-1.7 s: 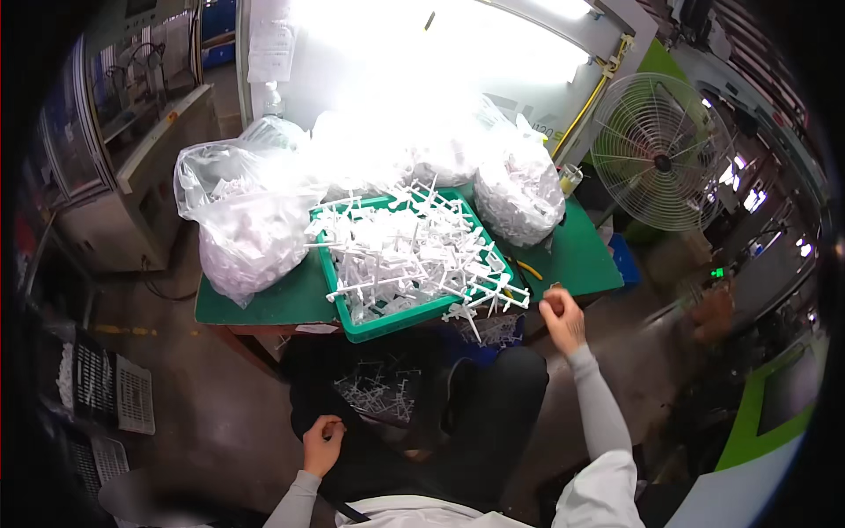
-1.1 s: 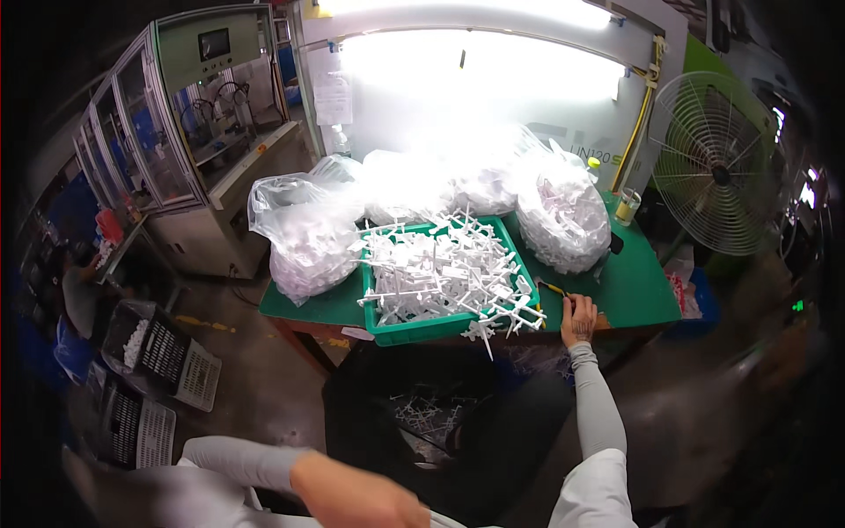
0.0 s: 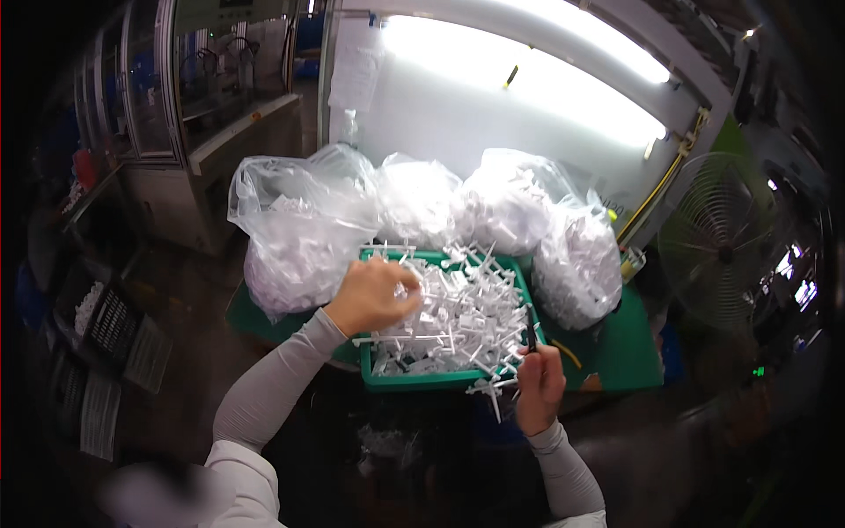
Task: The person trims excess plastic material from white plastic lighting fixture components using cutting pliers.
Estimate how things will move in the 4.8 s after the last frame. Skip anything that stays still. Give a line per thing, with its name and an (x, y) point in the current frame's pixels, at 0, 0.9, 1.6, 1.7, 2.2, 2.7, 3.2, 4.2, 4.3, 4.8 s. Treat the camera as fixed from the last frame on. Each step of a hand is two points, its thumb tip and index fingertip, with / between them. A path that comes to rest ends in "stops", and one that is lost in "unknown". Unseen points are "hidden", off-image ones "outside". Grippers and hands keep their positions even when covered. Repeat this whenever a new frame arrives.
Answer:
thin black trimming knife: (531, 330) (411, 413) (428, 387) (430, 380) (488, 411) (417, 416) (422, 437) (479, 427) (487, 427) (598, 399)
white plastic sprue with parts: hidden (452, 263) (462, 253) (463, 234) (419, 376) (384, 436) (380, 446) (439, 444) (439, 441) (441, 468)
left hand: (416, 299)/(410, 288) (434, 259)/(428, 255) (439, 239)/(438, 231) (438, 225)/(439, 220) (367, 353)/(365, 335) (355, 427)/(362, 424) (363, 440)/(374, 439) (433, 433)/(429, 394) (439, 448)/(431, 406) (431, 473)/(436, 466)
right hand: (529, 355)/(523, 354) (433, 425)/(433, 413) (445, 407)/(443, 393) (448, 404)/(447, 391) (480, 416)/(476, 410) (433, 432)/(435, 408) (422, 456)/(430, 437) (441, 449)/(447, 428) (440, 452)/(448, 433) (583, 408)/(576, 392)

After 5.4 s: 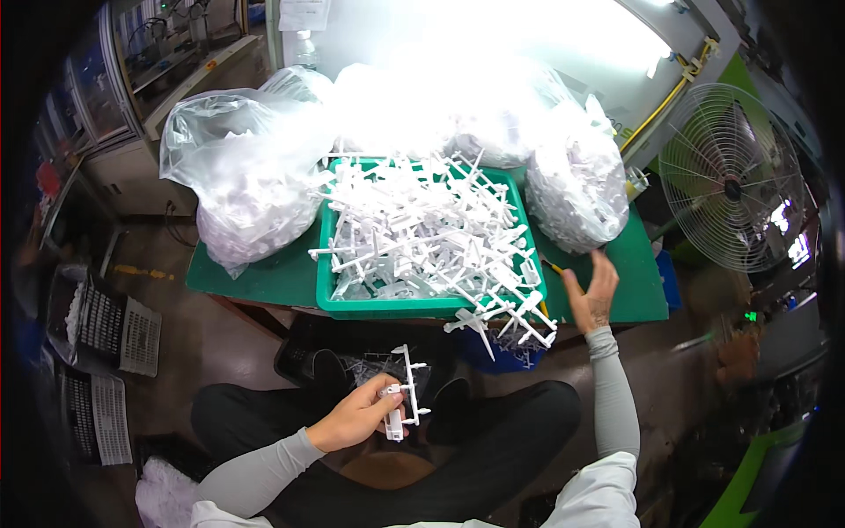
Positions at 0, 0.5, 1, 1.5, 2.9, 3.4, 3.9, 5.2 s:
yellow-handled cutting pliers: (554, 268) (592, 308) (448, 391) (428, 400) (421, 406) (423, 401) (422, 398) (422, 409)
white plastic sprue with parts: (407, 391) (399, 389) (382, 329) (398, 342) (407, 369) (418, 375) (419, 371) hidden
left hand: (401, 396)/(404, 395) (385, 393)/(396, 379) (387, 374)/(373, 323) (395, 388)/(385, 337) (387, 375)/(394, 381) (392, 380)/(406, 385) (394, 381)/(408, 385) (273, 85)/(265, 92)
right hand: (563, 277)/(596, 249) (585, 308)/(582, 301) (457, 393)/(432, 393) (435, 411)/(428, 403) (428, 417)/(423, 416) (430, 410)/(426, 413) (430, 407)/(422, 416) (421, 401)/(422, 412)

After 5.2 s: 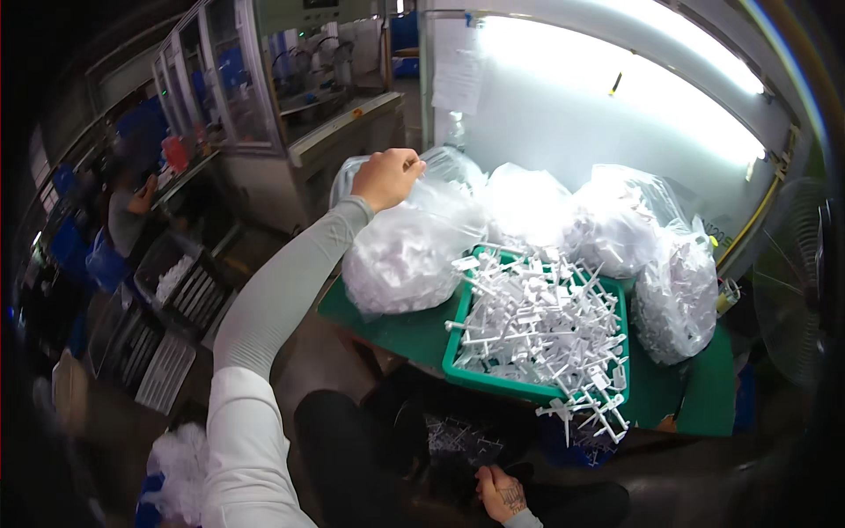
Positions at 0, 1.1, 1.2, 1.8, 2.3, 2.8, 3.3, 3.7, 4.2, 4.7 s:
yellow-handled cutting pliers: (481, 475) (468, 465) (468, 464) (479, 463) (496, 461) (510, 461) (506, 474) (481, 481) stops
white plastic sprue with parts: hidden (486, 247) (487, 246) (502, 209) (514, 267) (475, 451) (488, 430) (465, 423) (478, 429) (477, 431)
left hand: (423, 164)/(415, 167) (492, 230)/(481, 230) (487, 233)/(479, 227) (486, 168)/(486, 166) (494, 274)/(496, 259) (487, 439)/(490, 407) (470, 447)/(468, 422) (455, 454)/(444, 420) (462, 456)/(459, 427) (458, 446)/(457, 433)
right hand: (482, 469)/(478, 479) (465, 470)/(470, 471) (464, 469)/(470, 470) (476, 466)/(479, 465) (492, 462)/(489, 464) (480, 466)/(491, 459) (512, 469)/(498, 472) (482, 484)/(476, 485) stops

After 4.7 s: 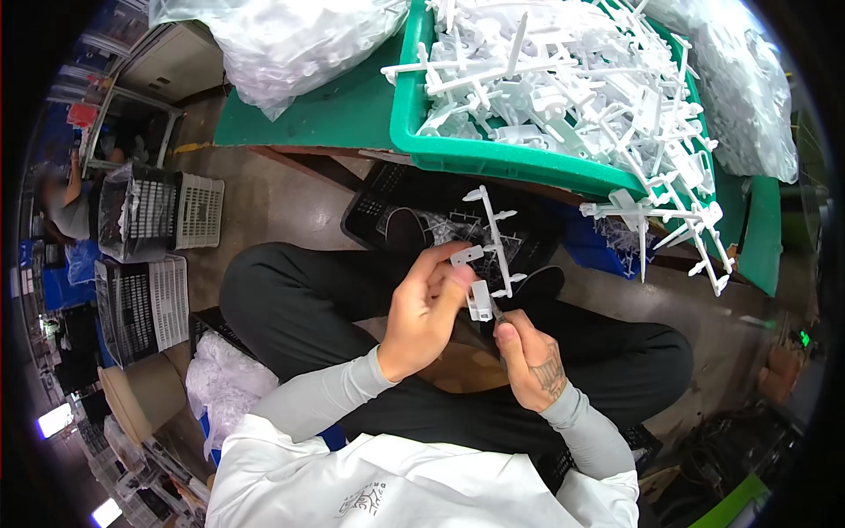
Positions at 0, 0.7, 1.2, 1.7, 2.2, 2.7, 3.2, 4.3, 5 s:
yellow-handled cutting pliers: (500, 323) (506, 310) (509, 310) (505, 299) (504, 289) (506, 294) (501, 295) (502, 315) (504, 314)
white plastic sprue with parts: (494, 246) (508, 268) (514, 275) (508, 258) hidden hidden hidden hidden hidden
white plastic sprue with parts: hidden hidden hidden hidden hidden hidden outside (507, 233) (505, 239)
left hand: (468, 277)/(465, 253) (474, 281)/(475, 291) (479, 287)/(480, 297) (470, 273)/(474, 279) unknown
right hand: (503, 327)/(499, 327) (510, 320)/(522, 291) (513, 318)/(516, 294) (510, 306)/(516, 286) (496, 302)/(520, 267) (494, 300)/(510, 268) (488, 301)/(503, 269) (506, 326)/(501, 322) (509, 322)/(503, 320)

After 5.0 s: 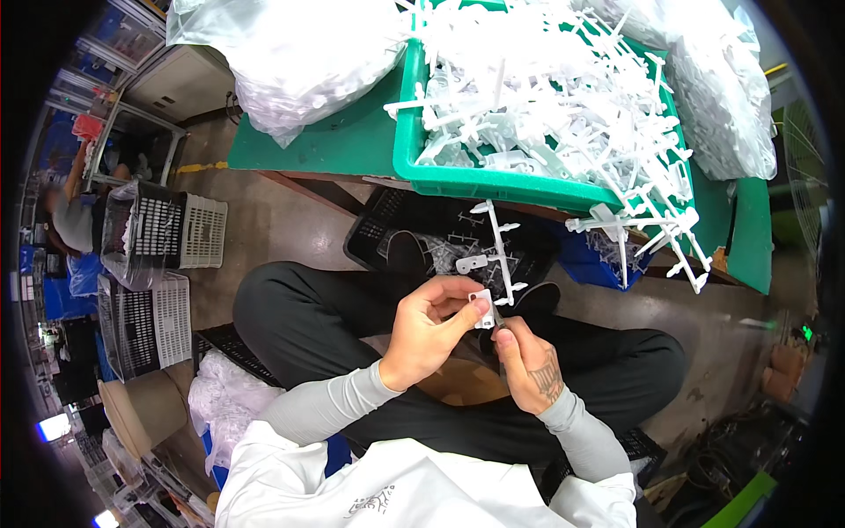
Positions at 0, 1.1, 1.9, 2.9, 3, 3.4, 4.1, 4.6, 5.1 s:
yellow-handled cutting pliers: (499, 326) (503, 320) (501, 309) (498, 318) (497, 318) (496, 319) (542, 326) (596, 338) (524, 328)
white plastic sprue with parts: (496, 256) (508, 281) hidden hidden hidden hidden hidden hidden hidden
white plastic sprue with parts: hidden hidden hidden (430, 14) outside outside (401, 66) (531, 263) (485, 234)
left hand: (482, 305)/(479, 288) (475, 297)/(484, 303) (221, 9)/(240, 8) outside outside outside outside (486, 310)/(480, 266) (475, 294)/(489, 283)
right hand: (504, 333)/(499, 333) (505, 329)/(507, 304) (499, 317)/(525, 277) (483, 323)/(506, 281) (482, 323)/(507, 280) (481, 324)/(506, 281) (512, 326)/(514, 313) (535, 306)/(562, 298) (527, 327)/(507, 318)

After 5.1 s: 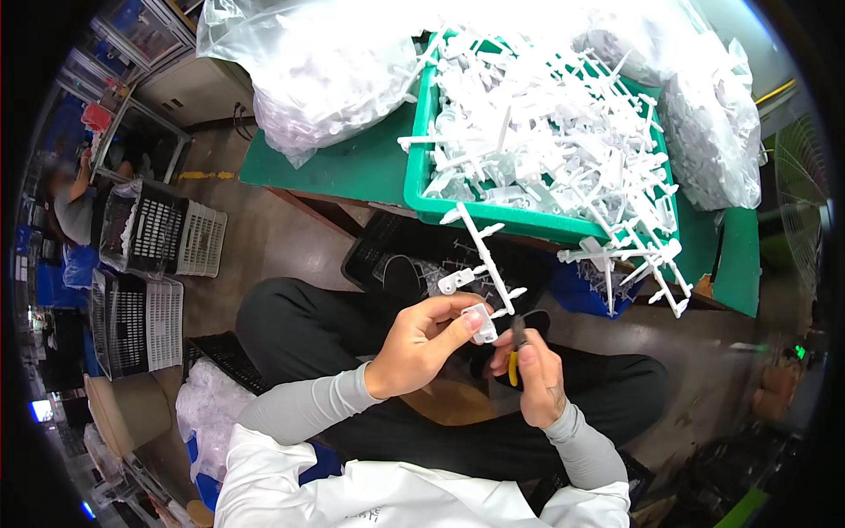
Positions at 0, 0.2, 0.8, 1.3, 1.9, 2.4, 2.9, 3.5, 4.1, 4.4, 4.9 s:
yellow-handled cutting pliers: (516, 350) (505, 340) (499, 342) (489, 345) (504, 332) (503, 327) (488, 327) (484, 337) (489, 341) (499, 339) (555, 337)
white plastic sprue with parts: (483, 261) (494, 267) (498, 271) (482, 267) (509, 295) (506, 292) hidden hidden hidden hidden hidden
white plastic sprue with parts: (424, 62) (424, 62) (424, 62) (424, 62) (424, 62) (424, 62) (424, 62) (424, 62) (421, 51) (360, 128) (546, 313)
left hand: (472, 317)/(485, 307) (479, 321)/(490, 312) (481, 321)/(489, 309) (458, 286)/(458, 292) (479, 312)/(481, 317) (482, 312)/(481, 318) outside outside (399, 46)/(405, 48) (367, 145)/(356, 121) (500, 354)/(511, 324)
right hand: (519, 349)/(500, 340) (509, 350)/(493, 347) (504, 349)/(495, 343) (491, 357)/(486, 353) (505, 341)/(504, 314) (501, 336)/(502, 320) (479, 340)/(507, 294) (466, 343)/(498, 294) (470, 346)/(498, 296) (478, 343)/(497, 302) (522, 343)/(537, 306)

